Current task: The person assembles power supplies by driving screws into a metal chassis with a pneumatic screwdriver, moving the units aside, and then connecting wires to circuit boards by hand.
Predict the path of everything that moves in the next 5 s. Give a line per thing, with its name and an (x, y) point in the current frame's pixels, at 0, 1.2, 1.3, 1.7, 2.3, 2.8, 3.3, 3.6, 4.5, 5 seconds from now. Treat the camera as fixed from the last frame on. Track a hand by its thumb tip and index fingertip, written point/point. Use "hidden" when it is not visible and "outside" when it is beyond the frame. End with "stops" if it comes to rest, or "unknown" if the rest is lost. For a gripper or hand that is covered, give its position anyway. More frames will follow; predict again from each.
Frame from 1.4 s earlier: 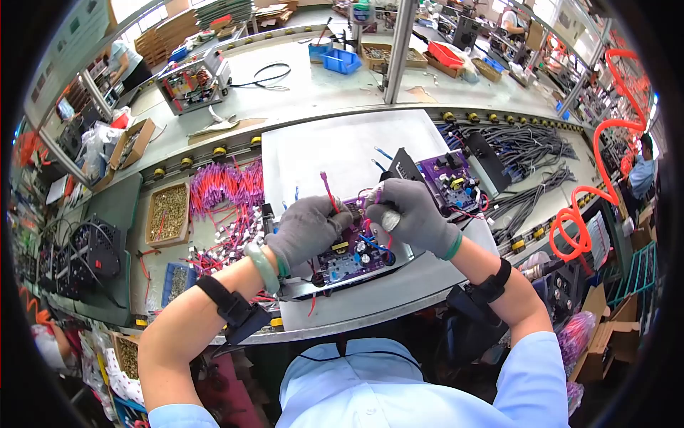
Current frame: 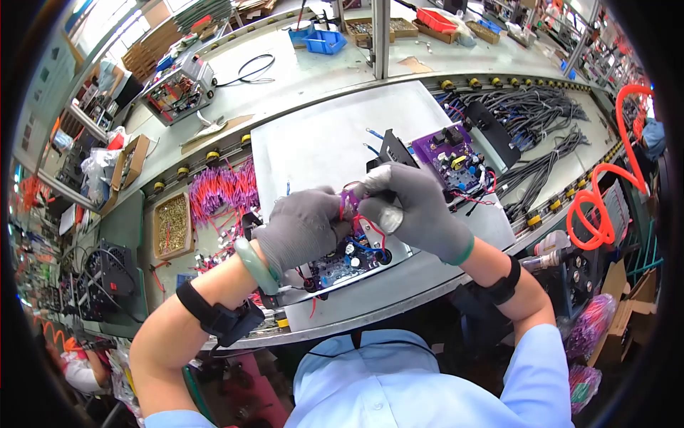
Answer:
red wire with pink terminal sleeves: (345, 205) (351, 187) (347, 189) (341, 192) (366, 189) (359, 182) (363, 184) (360, 181) hidden hidden
left hand: (349, 223)/(349, 212) (361, 210)/(359, 206) (360, 210)/(358, 206) (357, 208)/(353, 211) (368, 198)/(363, 199) (374, 220)/(368, 217) (356, 198)/(354, 200) (356, 203)/(352, 200) (366, 199)/(356, 195) (416, 184)/(406, 172)
right hand: (365, 210)/(363, 194) (392, 196)/(386, 159) (393, 197)/(384, 159) (394, 198)/(384, 161) (392, 198)/(375, 157) (393, 197)/(382, 154) (390, 195)/(375, 157) (393, 198)/(377, 163) (391, 200)/(384, 170) (501, 158)/(501, 154)

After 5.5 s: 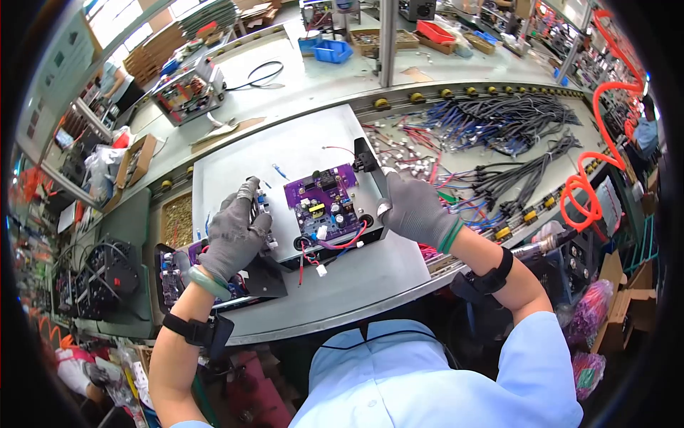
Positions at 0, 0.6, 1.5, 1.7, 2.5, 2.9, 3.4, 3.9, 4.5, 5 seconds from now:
red and blue wire lead: (347, 242) (322, 251) hidden hidden hidden hidden hidden hidden (363, 206) (351, 197)
left hand: (264, 215)/(257, 182) (282, 237)/(293, 207) (330, 194)/(328, 196) (352, 200)/(341, 204) (264, 205)/(255, 178) (260, 205)/(255, 179) (261, 203)/(257, 181) (346, 196)/(341, 183) (361, 200)/(348, 205) (279, 189)/(266, 166)
right hand: (389, 202)/(399, 190) (352, 258)/(349, 254) (355, 192)/(355, 192) (358, 193)/(357, 192) (352, 199)/(350, 197) (347, 199)/(345, 194) (355, 197)/(346, 195) (363, 202)/(363, 193) (358, 190)/(355, 182) (356, 178)/(359, 182)

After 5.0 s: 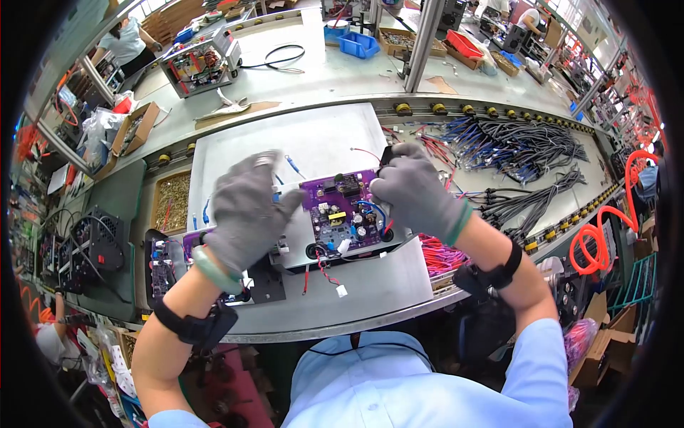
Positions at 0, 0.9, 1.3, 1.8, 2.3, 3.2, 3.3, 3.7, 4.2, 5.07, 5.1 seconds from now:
twisted red and black lead with white plug: (328, 277) (328, 277) (328, 277) (328, 277) (328, 277) (328, 277) (328, 277) (328, 277) (328, 277) (297, 237) (297, 235)
left hand: (300, 192)/(287, 163) (267, 198)/(260, 204) (268, 198)/(261, 199) (268, 198)/(259, 202) (268, 197)/(260, 200) (270, 197)/(263, 200) (269, 197)/(263, 200) (271, 195)/(266, 192) (268, 196)/(261, 186) (299, 211)/(296, 209) (294, 196)/(290, 197)
right hand: (383, 191)/(386, 196) (381, 201)/(380, 199) (377, 201)/(373, 198) (386, 208)/(381, 202) (360, 152)/(356, 142) (371, 171)/(372, 170) (369, 170)/(369, 169) (366, 164)/(365, 158) (373, 174)/(368, 168) (337, 279)/(320, 266) (334, 286)/(314, 274)

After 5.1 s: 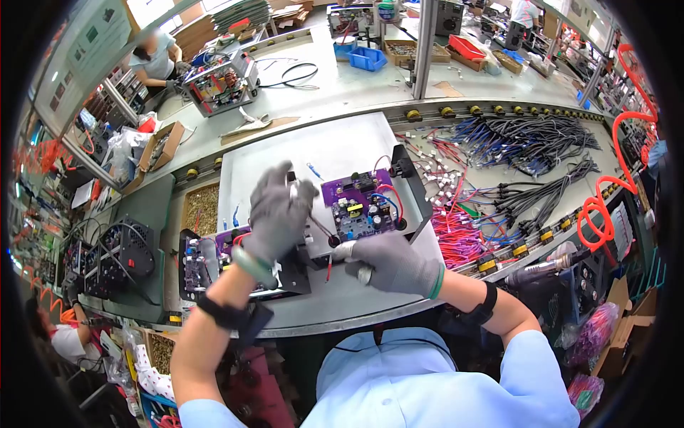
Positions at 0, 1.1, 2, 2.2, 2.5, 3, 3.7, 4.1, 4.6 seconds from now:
left hand: (316, 188)/(312, 193) (314, 175)/(305, 193) (316, 174)/(310, 191) (319, 170)/(313, 186) (322, 180)/(318, 182) (304, 240)/(297, 206) (308, 224)/(309, 215) (285, 198)/(281, 192) (286, 200)/(286, 207)
right hand: (353, 269)/(335, 258) (327, 233)/(321, 222) (333, 237)/(330, 227) (321, 239)/(325, 239) (324, 228)/(327, 220) (305, 219)/(305, 216) (314, 227)/(315, 223) (322, 208)/(322, 204) (316, 215)/(321, 209)

